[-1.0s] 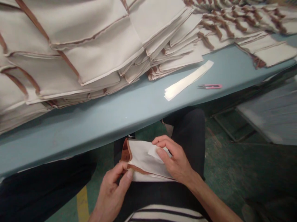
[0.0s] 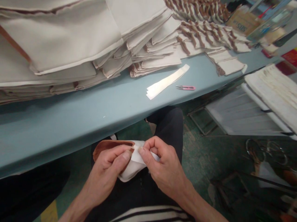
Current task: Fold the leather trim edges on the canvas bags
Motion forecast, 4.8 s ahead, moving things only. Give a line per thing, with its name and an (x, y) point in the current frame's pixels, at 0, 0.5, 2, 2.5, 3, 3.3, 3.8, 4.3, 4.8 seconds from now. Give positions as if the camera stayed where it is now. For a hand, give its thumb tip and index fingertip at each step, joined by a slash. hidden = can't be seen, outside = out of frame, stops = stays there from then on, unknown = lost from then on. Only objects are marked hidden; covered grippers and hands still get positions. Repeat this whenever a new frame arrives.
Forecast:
white strip: (139, 156) (138, 156) (141, 168) (139, 162) (129, 163) (141, 171) (131, 183) (137, 159) (133, 187)
canvas bag with brown leather trim: (127, 160) (127, 161) (128, 156) (126, 161) (128, 155) (129, 165) (123, 193) (132, 189) (129, 196)
left hand: (132, 151)/(139, 160) (131, 151)/(135, 162) (132, 156)/(138, 166) (127, 147)/(130, 160) (125, 151)/(122, 164) (127, 153)/(116, 174) (137, 165)/(130, 184) (130, 160)/(121, 171) (119, 166)/(118, 179)
right hand: (139, 148)/(145, 158) (138, 147)/(145, 157) (137, 147)/(143, 157) (140, 138)/(141, 154) (125, 167)/(135, 170) (153, 176)/(169, 188) outside/(114, 147) (113, 195)/(139, 168) (130, 170)/(145, 171)

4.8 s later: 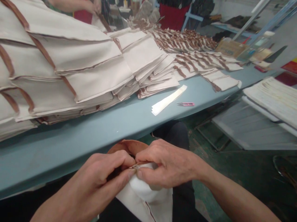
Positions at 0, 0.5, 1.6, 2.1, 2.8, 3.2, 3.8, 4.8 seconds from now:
white strip: (145, 187) (145, 179) (153, 183) (162, 186) (160, 181) (162, 182) (164, 195) (151, 209)
canvas bag with brown leather trim: (142, 194) (146, 189) (151, 184) (151, 183) (148, 183) (153, 185) (151, 190) (149, 193)
left hand: (133, 169)/(132, 181) (136, 165)/(135, 175) (131, 166)/(147, 163) (133, 176)/(147, 164) (146, 156)/(134, 176) (152, 158)/(140, 179) (148, 169)/(140, 190) (135, 191)/(128, 205)
right hand: (141, 174)/(153, 173) (144, 166)/(151, 169) (146, 168)/(150, 172) (150, 162)/(165, 172) (148, 161)/(162, 172) (150, 162)/(165, 173) (152, 171)/(165, 182) (142, 172)/(159, 184)

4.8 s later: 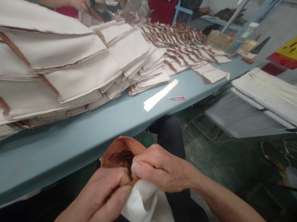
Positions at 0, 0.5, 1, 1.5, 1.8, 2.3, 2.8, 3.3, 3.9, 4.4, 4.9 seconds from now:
white strip: (141, 204) (136, 197) (138, 190) (139, 191) (140, 197) (140, 198) (138, 196) (150, 195) (142, 215) (137, 205) (145, 182)
canvas bag with brown leather trim: (139, 188) (137, 184) (137, 180) (138, 183) (138, 187) (136, 182) (135, 177) (141, 181) (142, 197) (141, 194) (147, 187)
left hand: (125, 188)/(119, 202) (128, 179)/(118, 196) (131, 169)/(119, 188) (133, 167)/(121, 187) (134, 173)/(121, 191) (129, 186)/(135, 186) unknown
right hand: (130, 168)/(148, 178) (125, 167)/(148, 176) (129, 167)/(146, 174) (132, 166)/(143, 177) (129, 178)/(152, 180) (137, 178)/(151, 181) (141, 172)/(151, 182) (143, 174)/(157, 181) (142, 184)/(150, 194) (124, 181)/(141, 174) (126, 158)/(142, 154)

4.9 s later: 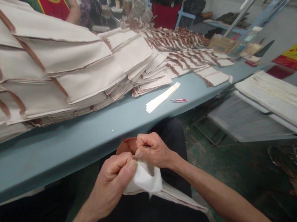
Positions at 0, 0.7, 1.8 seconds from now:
white strip: (147, 179) (138, 158) (137, 165)
canvas bag with brown leather trim: (148, 184) (139, 165) (131, 162)
left hand: (136, 159)/(125, 181) (127, 154)/(123, 174) (124, 158)/(119, 179)
right hand: (130, 155)/(144, 153) (139, 149)/(137, 152) (138, 168)/(151, 165)

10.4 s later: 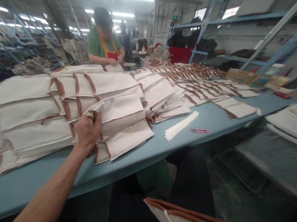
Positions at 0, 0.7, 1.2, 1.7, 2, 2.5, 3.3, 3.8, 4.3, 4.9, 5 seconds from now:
canvas bag with brown leather trim: (178, 173) (201, 193) (176, 185) (162, 175) (158, 189) (159, 187) (159, 193) (157, 194) (157, 191) (160, 191) (160, 191)
left hand: (100, 114)/(94, 115) (165, 175)/(170, 169) (156, 180)/(159, 186) (158, 168)/(159, 178) (158, 187)/(157, 202) (160, 187)/(161, 203) (158, 191)/(159, 207) (160, 199)/(161, 206) (160, 191)/(161, 202) (165, 194)/(166, 208) (165, 195)/(167, 207)

